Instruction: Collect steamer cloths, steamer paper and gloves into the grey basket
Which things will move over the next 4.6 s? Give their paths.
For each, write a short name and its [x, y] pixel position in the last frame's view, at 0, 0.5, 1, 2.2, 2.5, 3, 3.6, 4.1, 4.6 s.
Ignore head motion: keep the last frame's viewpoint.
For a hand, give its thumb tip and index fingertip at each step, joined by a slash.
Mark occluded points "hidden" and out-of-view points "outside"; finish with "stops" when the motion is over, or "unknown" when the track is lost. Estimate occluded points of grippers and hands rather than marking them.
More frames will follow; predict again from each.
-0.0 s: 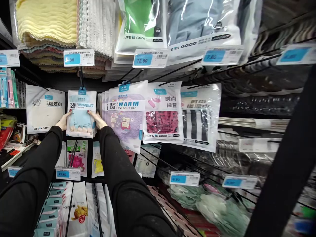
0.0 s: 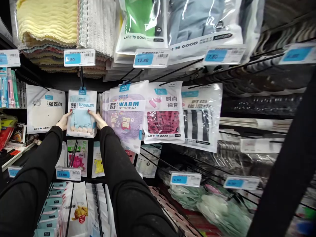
stack of latex glove packs: [81, 114] [82, 114] [77, 115] [73, 114] [74, 113] outside outside hidden hidden
blue latex glove pack: [81, 114] [82, 114] [76, 115] [71, 114] [71, 113] outside outside hidden hidden
left hand: [74, 111]/[77, 113] [73, 111]/[76, 112] [73, 111]/[75, 111] [54, 107]/[64, 99] [48, 103]/[60, 93] unknown

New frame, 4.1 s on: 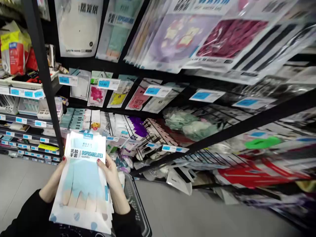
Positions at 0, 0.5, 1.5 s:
stack of latex glove packs: [84, 181] [62, 196] [59, 190]
blue latex glove pack: [83, 181] [61, 196] [58, 190]
left hand: [68, 155]/[78, 156] [53, 169]/[57, 170] unknown
right hand: [97, 158]/[96, 148] [80, 173]/[85, 162] [67, 178]/[73, 168]

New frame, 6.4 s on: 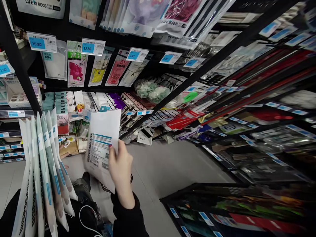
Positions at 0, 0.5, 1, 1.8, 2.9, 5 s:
stack of latex glove packs: hidden hidden [74, 175] [72, 179] [65, 182] hidden
blue latex glove pack: [103, 149] [98, 151] [94, 153] hidden hidden hidden
pink latex glove pack: hidden hidden [59, 177] [66, 179] [97, 164] hidden

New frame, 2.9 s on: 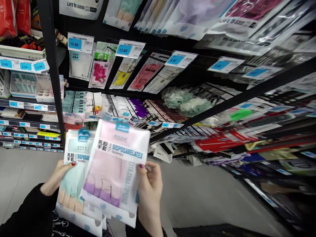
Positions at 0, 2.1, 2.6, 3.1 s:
stack of latex glove packs: [78, 181] hidden hidden [80, 175]
pink latex glove pack: [116, 171] hidden [106, 159] hidden
green latex glove pack: [75, 178] hidden hidden [66, 176]

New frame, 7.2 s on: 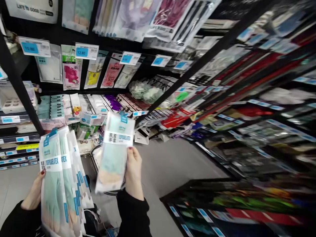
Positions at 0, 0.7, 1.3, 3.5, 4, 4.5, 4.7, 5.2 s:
stack of latex glove packs: [63, 183] [65, 177] [68, 178] [69, 169] [76, 165] [86, 167] [88, 168] [90, 171]
green latex glove pack: [116, 153] [82, 151] hidden hidden hidden hidden hidden hidden
green latex glove pack: [52, 184] [52, 182] [60, 181] [142, 151] [137, 152] [124, 143] [122, 140] [108, 150]
left hand: [48, 171]/[47, 168] [47, 169]/[46, 167] [54, 171]/[53, 164] [57, 167]/[57, 163] [65, 164]/[60, 161] [73, 164]/[68, 166] [71, 162]/[68, 164] [74, 162]/[72, 162]
right hand: [129, 145]/[124, 148] [86, 150]/[85, 155] [88, 152]/[86, 152] [135, 143]/[118, 147] [126, 144]/[118, 144] [134, 137]/[132, 139] [134, 135]/[132, 137] [110, 143]/[108, 146]

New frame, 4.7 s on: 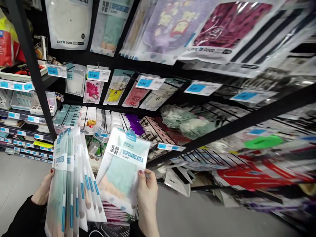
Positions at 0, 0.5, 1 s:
stack of latex glove packs: [73, 183] [76, 187] [78, 189]
green latex glove pack: [123, 170] [99, 173] hidden
left hand: [60, 169]/[57, 170] [63, 170]/[64, 170] [68, 171]/[67, 168]
right hand: [139, 169]/[138, 172] [103, 167]/[101, 170] [101, 169]/[100, 166]

